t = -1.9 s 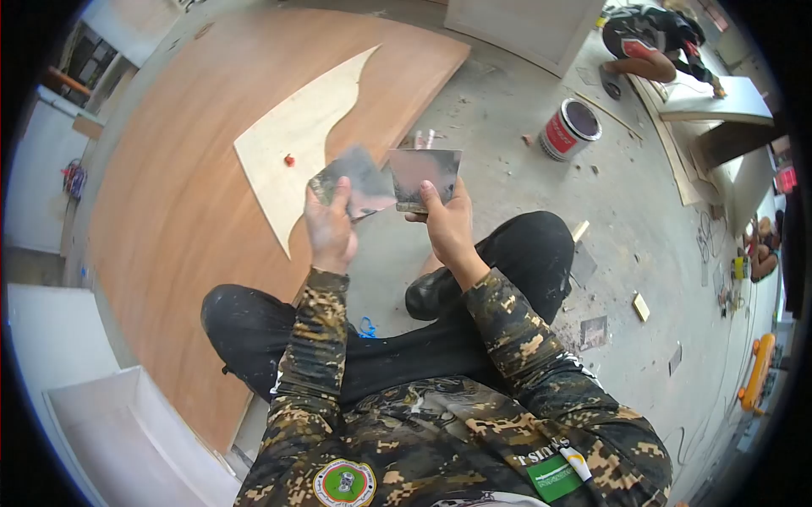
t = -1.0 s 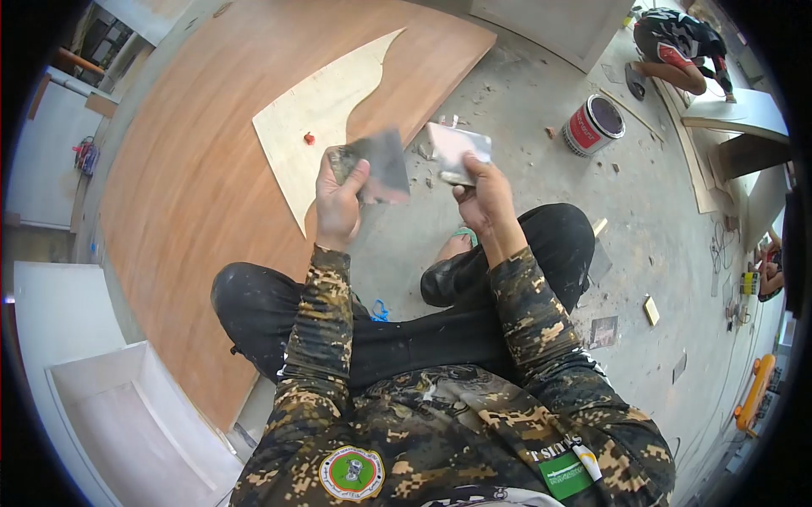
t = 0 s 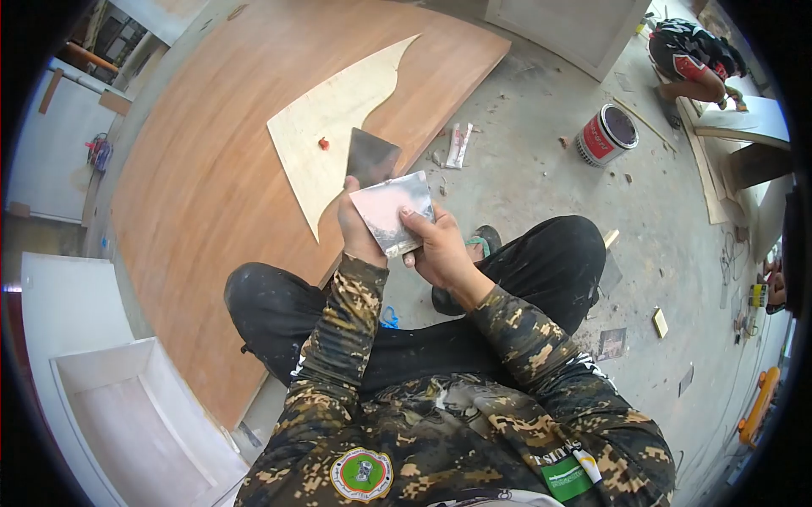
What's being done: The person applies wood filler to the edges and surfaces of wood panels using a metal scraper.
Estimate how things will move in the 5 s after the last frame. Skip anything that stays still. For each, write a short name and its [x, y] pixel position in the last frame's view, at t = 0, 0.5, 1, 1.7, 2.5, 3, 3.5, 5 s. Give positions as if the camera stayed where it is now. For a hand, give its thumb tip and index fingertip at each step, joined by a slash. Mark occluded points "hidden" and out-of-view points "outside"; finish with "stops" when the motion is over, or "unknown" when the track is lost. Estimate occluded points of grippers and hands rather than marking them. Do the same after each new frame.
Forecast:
dark metal scraper: [370, 158] [362, 154] [361, 157] [371, 155] [413, 186] [396, 171] [389, 176] [381, 223]
pink-stained metal scraper: [395, 212] [401, 210] [441, 178] [425, 195] [465, 158] [461, 162] [436, 198] [432, 183]
left hand: [342, 176]/[389, 175] [329, 176]/[340, 161] [331, 174]/[339, 164] [345, 166]/[355, 164] [392, 193]/[390, 182] [396, 174]/[387, 156] [394, 183]/[380, 161] [398, 192]/[421, 200]
right hand: [406, 210]/[400, 200] [413, 206]/[406, 198] [450, 179]/[444, 168] [436, 193]/[429, 183] [475, 158]/[464, 154] [464, 167]/[459, 161] [436, 208]/[437, 200] [450, 179]/[438, 170]

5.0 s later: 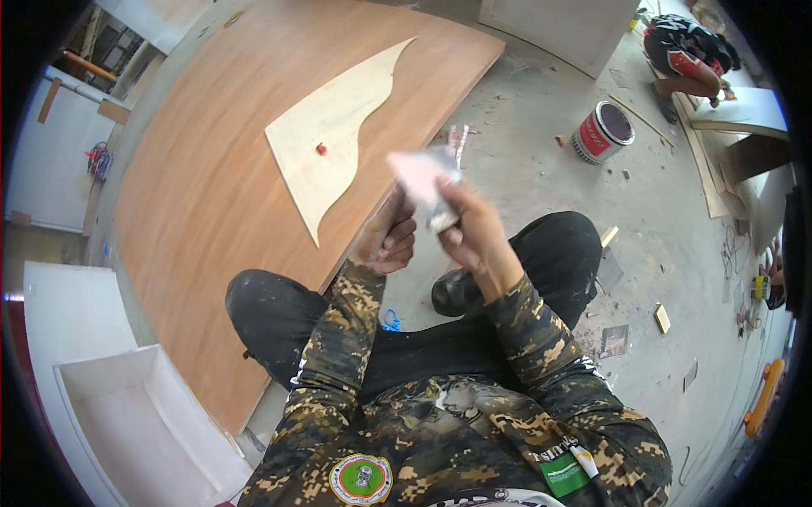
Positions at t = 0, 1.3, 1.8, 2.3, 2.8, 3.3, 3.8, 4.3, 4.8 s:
dark metal scraper: [378, 226] [380, 173] [355, 210] [340, 237] [335, 257] [353, 242] [352, 251] [332, 249] [313, 259]
pink-stained metal scraper: [426, 185] [437, 204] [623, 173] [606, 169] [615, 174] [611, 210] [592, 232] [585, 213] [549, 245]
red and white filler can: [603, 132] [603, 132] [603, 132] [603, 132] [605, 134] [593, 152] [570, 158] [549, 167] [504, 174]
left hand: [394, 195]/[417, 202] [373, 169]/[364, 159] [343, 202]/[341, 194] [331, 229]/[327, 229] [327, 250]/[320, 250] [346, 236]/[339, 235] [348, 249]/[342, 249] [324, 245]/[321, 245] [298, 255]/[299, 255]
right hand: [444, 180]/[432, 172] [458, 191]/[451, 190] [639, 172]/[635, 164] [615, 157]/[605, 165] [623, 158]/[632, 143] [618, 192]/[621, 176] [586, 208]/[582, 193] [575, 189]/[574, 178] [561, 228]/[553, 229]

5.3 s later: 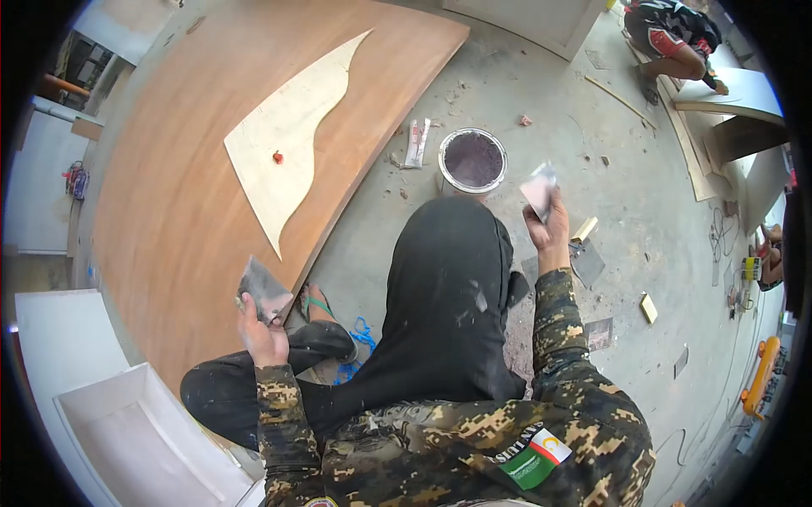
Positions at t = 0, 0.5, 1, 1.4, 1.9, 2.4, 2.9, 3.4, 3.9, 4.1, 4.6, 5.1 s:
dark metal scraper: [264, 292] [222, 334] [217, 343] [218, 297] [434, 130] [425, 128] [409, 119] [404, 123] [401, 119] [382, 119] [127, 302] [133, 304]
pink-stained metal scraper: [539, 189] [482, 158] [477, 159] [473, 160] [510, 124] [468, 145] [501, 131] [477, 108] [450, 180] [503, 169] [432, 118] [289, 162]
left hand: [243, 295]/[248, 285] [214, 340]/[216, 325] [204, 351]/[209, 339] [198, 300]/[203, 284] [414, 104]/[428, 110] [407, 117]/[426, 106] [376, 117]/[385, 96] [379, 120]/[377, 100] [371, 117]/[371, 102] [350, 120]/[350, 102] [123, 318]/[120, 296] [129, 318]/[127, 295]
right hand: [555, 188]/[547, 182] [489, 154]/[489, 147] [461, 169]/[461, 168] [483, 157]/[482, 150] [511, 139]/[508, 120] [479, 175]/[468, 147] [507, 151]/[515, 121] [482, 133]/[491, 98] [470, 184]/[459, 162] [503, 177]/[505, 161] [434, 128]/[422, 108] [298, 165]/[285, 166]

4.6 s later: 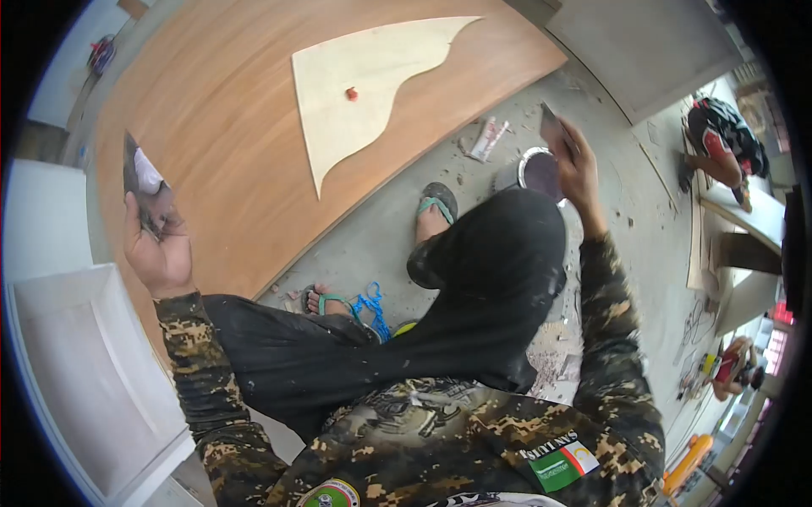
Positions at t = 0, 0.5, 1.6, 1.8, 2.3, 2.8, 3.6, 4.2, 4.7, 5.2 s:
dark metal scraper: [145, 184] [142, 190] [169, 176] [208, 165] [289, 176] [284, 189] [277, 209] stops
pink-stained metal scraper: [554, 133] [367, 102] [329, 102] [308, 103] [383, 142] [390, 168] [308, 193] [327, 192] [318, 195] [319, 206]
left hand: [132, 204]/[139, 173] [131, 206]/[138, 176] [147, 195]/[155, 180] [175, 180]/[192, 160] [259, 185]/[281, 166] [254, 196]/[266, 180] [249, 208]/[261, 202] [242, 208]/[252, 188] [239, 211]/[250, 205] [247, 215]/[255, 202]
right hand: [553, 142]/[549, 120] [376, 109]/[360, 104] [334, 104]/[325, 91] [318, 105]/[305, 82] [407, 142]/[379, 106] [414, 200]/[373, 163] [345, 226]/[306, 216] [378, 218]/[322, 206] [353, 230]/[316, 219] [355, 253]/[319, 246]

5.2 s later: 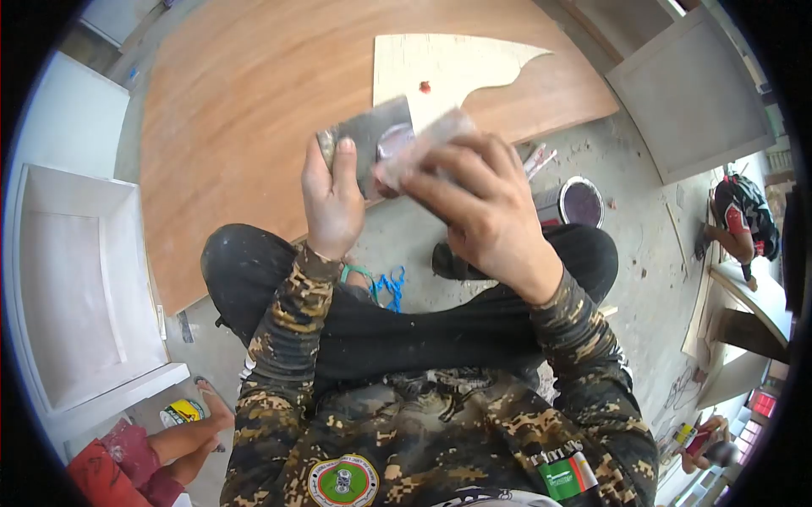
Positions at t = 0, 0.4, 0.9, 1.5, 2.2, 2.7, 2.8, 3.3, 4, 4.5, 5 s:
dark metal scraper: [368, 146] [366, 147] [377, 144] [345, 125] [387, 144] [371, 144] [371, 147] [376, 144] [380, 145] [354, 130] [386, 149]
pink-stained metal scraper: [426, 150] [432, 152] [419, 139] [445, 165] [509, 105] [443, 130] [434, 138] [455, 127] [427, 153] [451, 170] [431, 165]
left hand: [343, 143]/[352, 135] [336, 136]/[353, 121] [352, 137]/[370, 124] [308, 142]/[309, 128] [355, 148]/[372, 132] [347, 146]/[349, 134] [346, 148]/[350, 139] [349, 145]/[356, 136] [367, 148]/[380, 129] [327, 143]/[327, 132] [370, 150]/[390, 133]
right hand: [444, 200]/[415, 184] [461, 197]/[425, 171] [462, 191]/[419, 156] [468, 167]/[454, 150] [526, 124]/[522, 103] [445, 151]/[446, 116] [432, 165]/[432, 127] [495, 175]/[453, 140] [467, 197]/[428, 156] [478, 168]/[470, 155] [468, 199]/[456, 157]

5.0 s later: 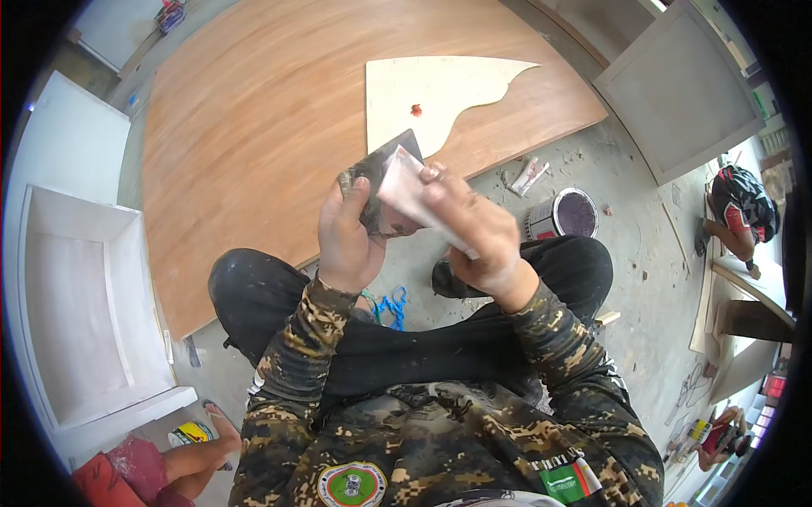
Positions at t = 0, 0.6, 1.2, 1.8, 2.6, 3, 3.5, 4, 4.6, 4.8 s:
dark metal scraper: [374, 177] [368, 185] [341, 168] [408, 207] [376, 184] [374, 183] [355, 168] [382, 177] [366, 175] [363, 172]
pink-stained metal scraper: [415, 191] [441, 177] [479, 164] [476, 162] [442, 173] [421, 175] [443, 201] [504, 135] [438, 203] [460, 151]
left hand: [360, 179]/[378, 162] [343, 182]/[346, 164] [317, 176]/[324, 160] [392, 204]/[385, 194] [348, 181]/[352, 171] [358, 182]/[368, 166] [328, 182]/[331, 168] [360, 185]/[368, 166] [336, 183]/[340, 166] [334, 178]/[340, 159]
right hand: [453, 220]/[436, 182] [464, 217]/[424, 188] [488, 187]/[480, 160] [499, 164]/[488, 150] [477, 210]/[444, 181] [463, 221]/[421, 185] [476, 187]/[459, 176] [539, 145]/[520, 124] [447, 208]/[436, 178] [487, 190]/[461, 158]

